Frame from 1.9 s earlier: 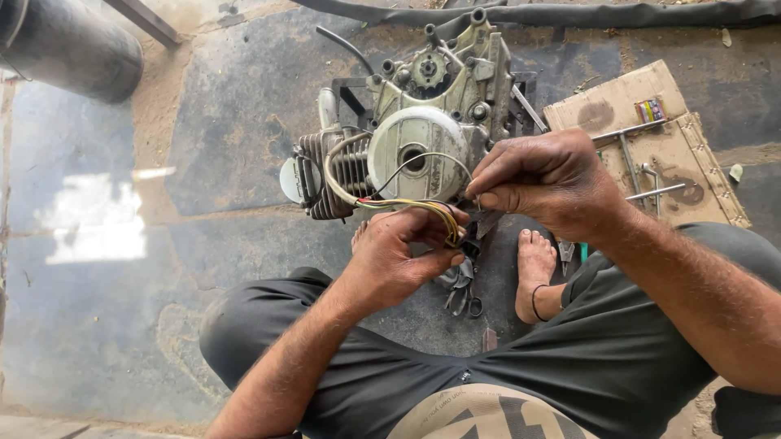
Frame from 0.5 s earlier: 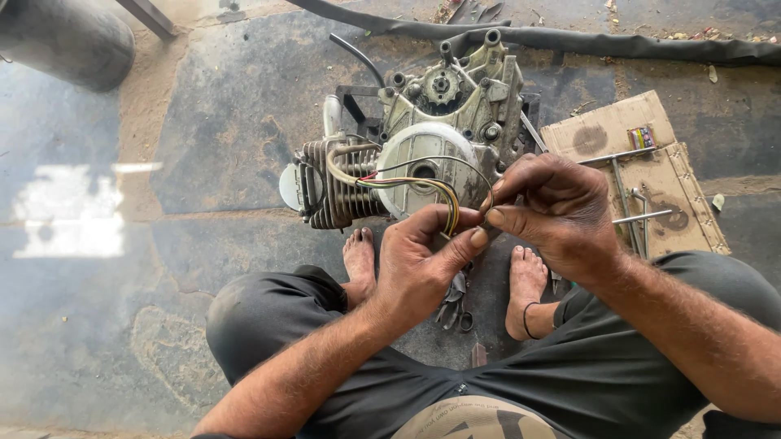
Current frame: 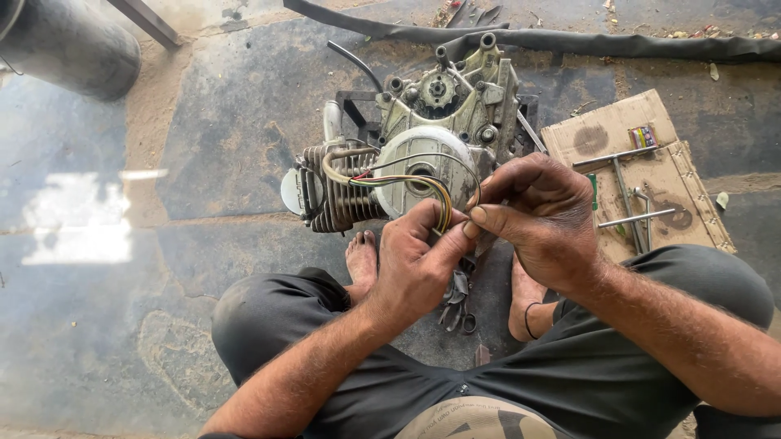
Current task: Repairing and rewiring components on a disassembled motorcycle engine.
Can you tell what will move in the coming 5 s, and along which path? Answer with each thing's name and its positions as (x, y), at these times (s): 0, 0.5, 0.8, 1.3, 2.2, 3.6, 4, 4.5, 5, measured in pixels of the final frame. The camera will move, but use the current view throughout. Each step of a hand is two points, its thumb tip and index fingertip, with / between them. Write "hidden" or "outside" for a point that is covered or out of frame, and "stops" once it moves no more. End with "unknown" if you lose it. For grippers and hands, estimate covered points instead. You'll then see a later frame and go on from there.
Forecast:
multicolored wiring harness with connector: (386, 179) (398, 186) (380, 207) (357, 212) (356, 264) (359, 254) (343, 245) (343, 238) (318, 247)
left hand: (472, 225)/(466, 228) (484, 262)/(480, 211) (448, 258)/(456, 208) (411, 261)/(423, 207) (385, 326)/(356, 293) (399, 327)/(364, 273) (358, 306)/(294, 294) (362, 296)/(307, 290) (327, 304)/(277, 300)
right hand: (482, 213)/(490, 193) (505, 186)/(509, 174) (484, 202)/(481, 195) (466, 253)/(447, 240) (398, 307)/(385, 298) (406, 315)/(413, 306) (401, 294)/(396, 282) (405, 268)/(398, 264) (379, 291)/(371, 287)

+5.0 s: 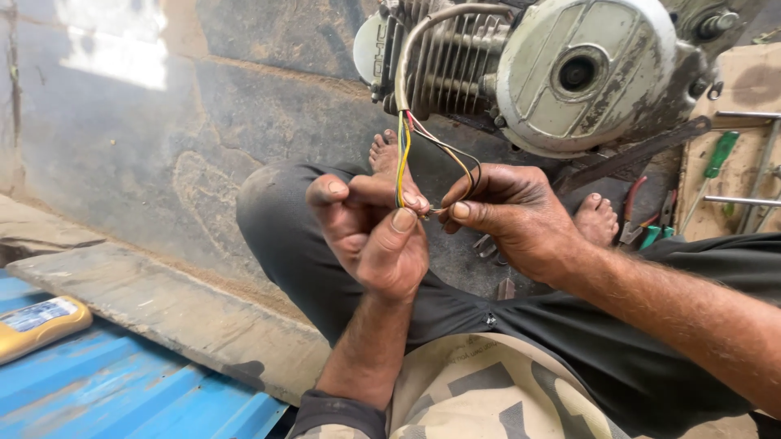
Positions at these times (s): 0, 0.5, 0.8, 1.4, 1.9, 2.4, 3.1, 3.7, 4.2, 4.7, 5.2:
multicolored wiring harness with connector: (406, 132) (385, 133) (383, 136) (385, 137) (389, 134) (390, 136) (385, 133) (371, 132) (374, 131) (381, 136) (387, 139)
left hand: (405, 209)/(345, 184) (367, 209)/(327, 176) (361, 209)/(325, 173) (369, 212)/(337, 175) (371, 208)/(344, 176) (372, 214)/(343, 172) (380, 204)/(350, 172) (371, 197)/(338, 173) (376, 199)/(344, 175) (387, 204)/(353, 182) (397, 208)/(363, 190)
right hand: (459, 210)/(448, 202) (436, 214)/(427, 206) (436, 215)/(426, 207) (438, 213)/(431, 205) (440, 214)/(433, 205) (440, 219)/(433, 210) (446, 211)/(435, 196) (477, 191)/(467, 176) (468, 226)/(463, 210) (443, 230)/(445, 218) (440, 239)/(439, 224)

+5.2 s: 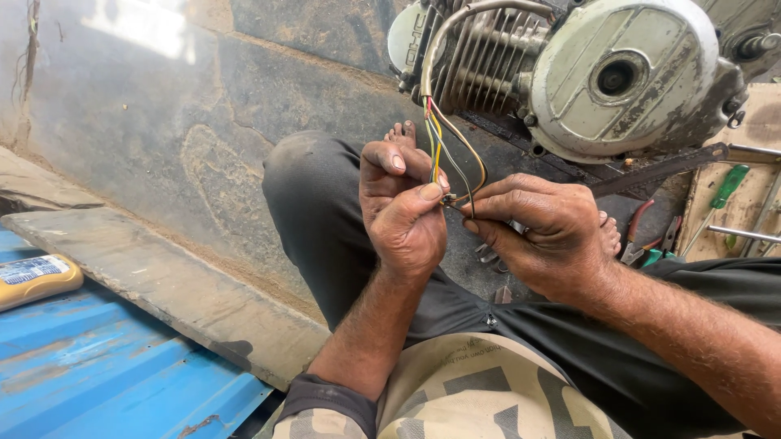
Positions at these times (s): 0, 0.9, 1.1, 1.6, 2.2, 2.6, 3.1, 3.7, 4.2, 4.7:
multicolored wiring harness with connector: (432, 117) (430, 116) (425, 114) (421, 113) (421, 115) (418, 114) (420, 118) (419, 111) (421, 113) (444, 105)
left hand: (432, 189)/(401, 166) (456, 182)/(421, 168) (453, 173)/(417, 157) (446, 158)/(427, 133) (445, 168)/(424, 135) (438, 166)/(420, 132) (446, 168)/(424, 140) (436, 157)/(418, 131) (458, 155)/(430, 131) (469, 172)/(474, 159)
right hand: (469, 226)/(472, 210) (473, 199)/(478, 188) (473, 192)/(479, 184) (483, 172)/(476, 165) (483, 193)/(478, 178) (482, 189)/(479, 182) (474, 196)/(476, 186) (500, 176)/(496, 153) (498, 180)/(490, 137) (511, 174)/(505, 159)

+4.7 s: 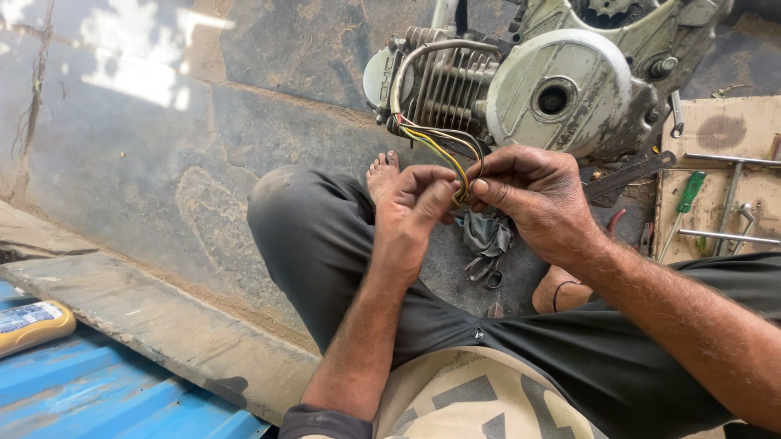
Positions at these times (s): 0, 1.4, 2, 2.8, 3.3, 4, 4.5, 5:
multicolored wiring harness with connector: (415, 132) (418, 130) (399, 111) (396, 105) (432, 120) (440, 130) stops
left hand: (443, 189)/(448, 178) (477, 206)/(466, 181) (437, 209)/(450, 188) (414, 206)/(437, 192) (451, 229)/(464, 202) (478, 230)/(473, 204) (473, 217)/(467, 192) (475, 211)/(467, 187)
right hand: (480, 189)/(473, 176) (471, 190)/(482, 182) (523, 187)/(507, 152) (474, 221)/(446, 189) (484, 235)/(464, 198) (497, 214)/(480, 205) (488, 222)/(474, 200) (484, 216)/(474, 201)

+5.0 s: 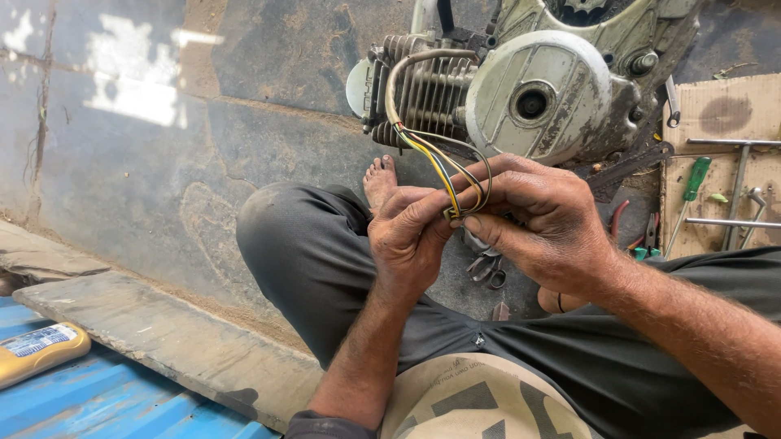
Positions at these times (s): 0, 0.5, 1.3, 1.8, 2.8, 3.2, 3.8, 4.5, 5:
multicolored wiring harness with connector: (416, 140) (413, 136) (509, 37) (487, 36) outside outside outside outside outside
left hand: (462, 215)/(452, 193) (465, 220)/(459, 193) (593, 112)/(570, 74) (566, 85)/(560, 59) (512, 60)/(519, 62) (537, 91)/(533, 77) (523, 85)/(519, 77) (536, 85)/(531, 77) (519, 75)/(517, 61)
right hand: (469, 222)/(458, 207) (472, 217)/(463, 203) (586, 102)/(601, 83) (570, 88)/(579, 67) (577, 82)/(571, 68) (585, 83)/(582, 65) (580, 93)/(576, 49) (566, 96)/(551, 75) (584, 96)/(584, 71)

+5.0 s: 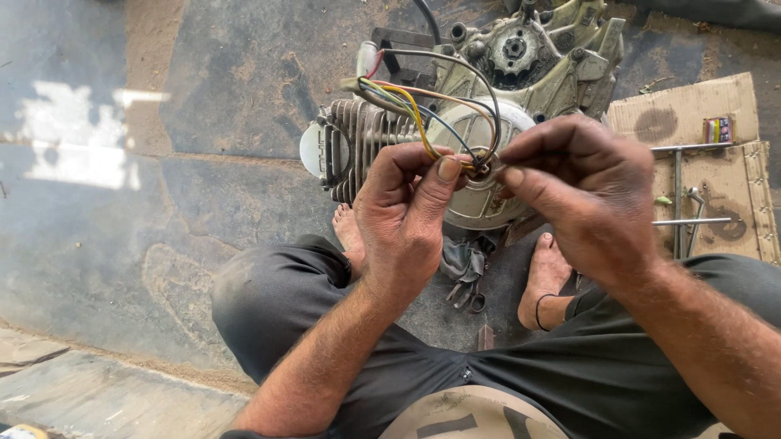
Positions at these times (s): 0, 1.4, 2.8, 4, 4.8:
multicolored wiring harness with connector: (399, 94) (404, 113) (370, 111) (351, 102) (350, 103)
left hand: (449, 170)/(445, 156) (471, 183)/(460, 178) (435, 173)/(431, 157) (416, 161)/(419, 158) (417, 158)/(418, 149)
right hand: (509, 179)/(506, 156) (495, 169)/(509, 168) (497, 201)/(499, 147) (547, 211)/(548, 194) (564, 178)/(565, 160)

